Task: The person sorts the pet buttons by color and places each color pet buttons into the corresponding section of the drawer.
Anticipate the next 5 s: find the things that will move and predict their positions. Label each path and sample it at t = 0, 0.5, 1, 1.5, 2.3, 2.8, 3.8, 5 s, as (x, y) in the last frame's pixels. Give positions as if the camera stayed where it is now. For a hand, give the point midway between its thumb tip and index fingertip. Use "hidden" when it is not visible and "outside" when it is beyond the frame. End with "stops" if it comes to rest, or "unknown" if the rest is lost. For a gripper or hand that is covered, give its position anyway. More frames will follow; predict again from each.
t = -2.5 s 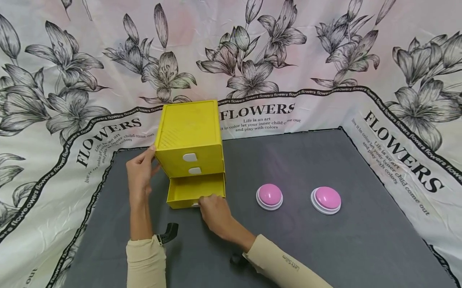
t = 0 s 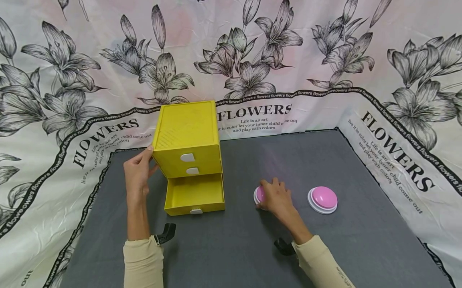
pink pet button with white base: (266, 196) (266, 195) (269, 190) (263, 188) (220, 187) (194, 190) (181, 196) (184, 198)
right hand: (262, 195) (264, 195) (268, 190) (261, 186) (220, 187) (194, 190) (182, 197) (235, 180)

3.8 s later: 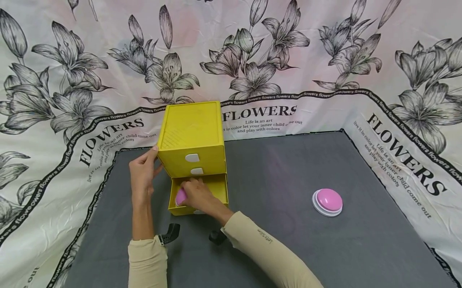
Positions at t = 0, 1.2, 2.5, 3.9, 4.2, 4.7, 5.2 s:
pink pet button with white base: (328, 202) (328, 202) (327, 200) (269, 188) (244, 181) (213, 189) (210, 194)
right hand: (186, 197) (240, 181) (320, 193) (267, 185) (242, 181) (211, 188) (206, 195)

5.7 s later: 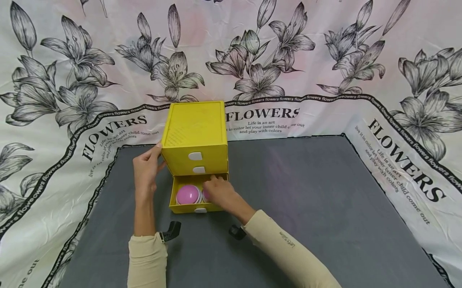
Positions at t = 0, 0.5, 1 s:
right hand: (212, 193) (210, 190) (208, 210)

